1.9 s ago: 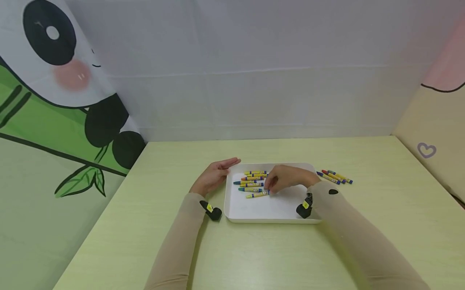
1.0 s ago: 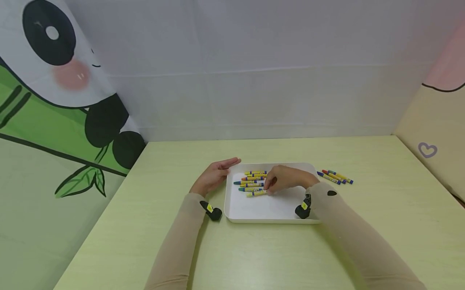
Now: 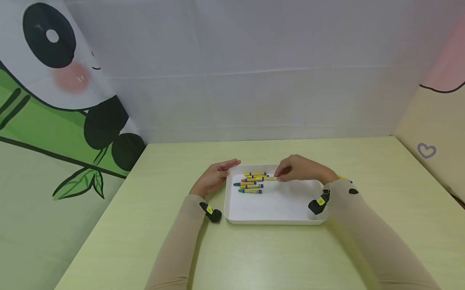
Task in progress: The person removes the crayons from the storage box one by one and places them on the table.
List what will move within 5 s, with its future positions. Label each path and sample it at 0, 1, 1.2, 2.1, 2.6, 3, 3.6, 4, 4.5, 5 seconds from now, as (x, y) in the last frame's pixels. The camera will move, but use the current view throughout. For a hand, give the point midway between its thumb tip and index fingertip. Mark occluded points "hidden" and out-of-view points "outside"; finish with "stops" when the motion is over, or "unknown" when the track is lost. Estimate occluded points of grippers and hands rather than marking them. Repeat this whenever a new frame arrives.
pale yellow-green crayon in yellow wrapper: (269, 179) (290, 168) (296, 167) (312, 164) (320, 165) (325, 167) (331, 170) (336, 171) (343, 174) (346, 177)
right hand: (270, 179) (293, 170) (298, 170) (313, 168) (320, 169) (325, 171) (331, 174) (335, 176) (342, 178) (345, 181)

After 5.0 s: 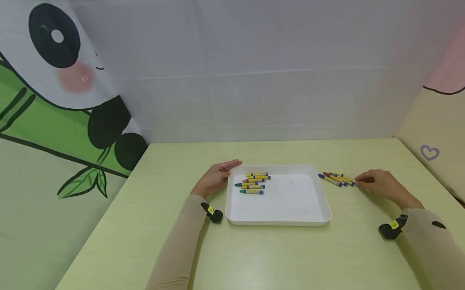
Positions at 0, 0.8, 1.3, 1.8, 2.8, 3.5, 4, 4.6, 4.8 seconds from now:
right hand: (347, 182) (347, 181) (342, 174) (326, 166) (291, 165) (270, 175) (263, 178) (258, 182) (257, 183)

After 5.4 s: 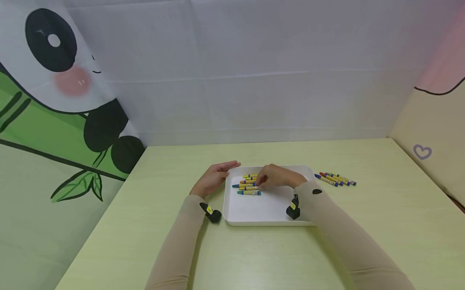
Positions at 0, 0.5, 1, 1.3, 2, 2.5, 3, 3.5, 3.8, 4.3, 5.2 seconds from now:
peach-tipped crayon in yellow wrapper: (251, 188) (250, 187) (252, 186) (256, 184) (275, 175) (295, 164) (314, 162) (324, 165) (330, 167) (338, 171) (345, 176)
right hand: (252, 187) (252, 188) (254, 187) (259, 184) (277, 177) (298, 167) (316, 167) (326, 170) (332, 173) (340, 176) (348, 180)

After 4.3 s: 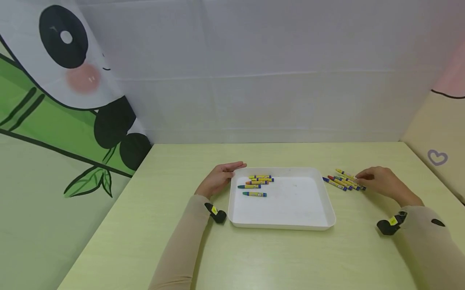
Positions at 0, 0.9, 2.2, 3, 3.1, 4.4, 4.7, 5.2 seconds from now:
peach-tipped crayon in yellow wrapper: (347, 175) (353, 180) (358, 180) stops
right hand: (347, 179) (355, 184) (339, 173) (312, 170) (306, 170) (264, 187) (259, 190) (257, 193)

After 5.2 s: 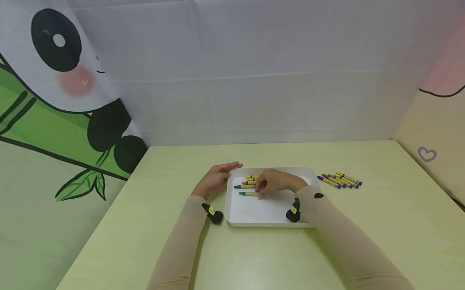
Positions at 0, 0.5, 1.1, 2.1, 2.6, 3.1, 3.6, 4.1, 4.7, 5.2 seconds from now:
teal crayon in yellow wrapper: (251, 194) (251, 193) (253, 189) (278, 175) (292, 169) (308, 165) (320, 171) (325, 176) (327, 181) (326, 182)
right hand: (252, 194) (252, 194) (255, 189) (280, 178) (293, 173) (308, 171) (320, 177) (324, 181) (325, 186) (324, 186)

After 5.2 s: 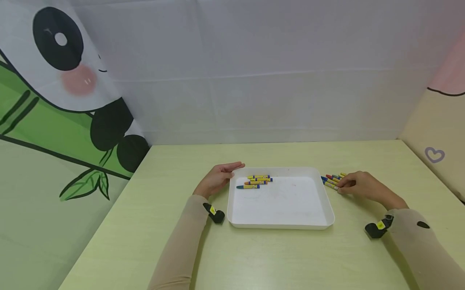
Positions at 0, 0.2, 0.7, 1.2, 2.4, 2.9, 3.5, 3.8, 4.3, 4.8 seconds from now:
right hand: (330, 189) (329, 189) (329, 189) (329, 185) (307, 172) (292, 170) (276, 175) (271, 177) (266, 179) (264, 180)

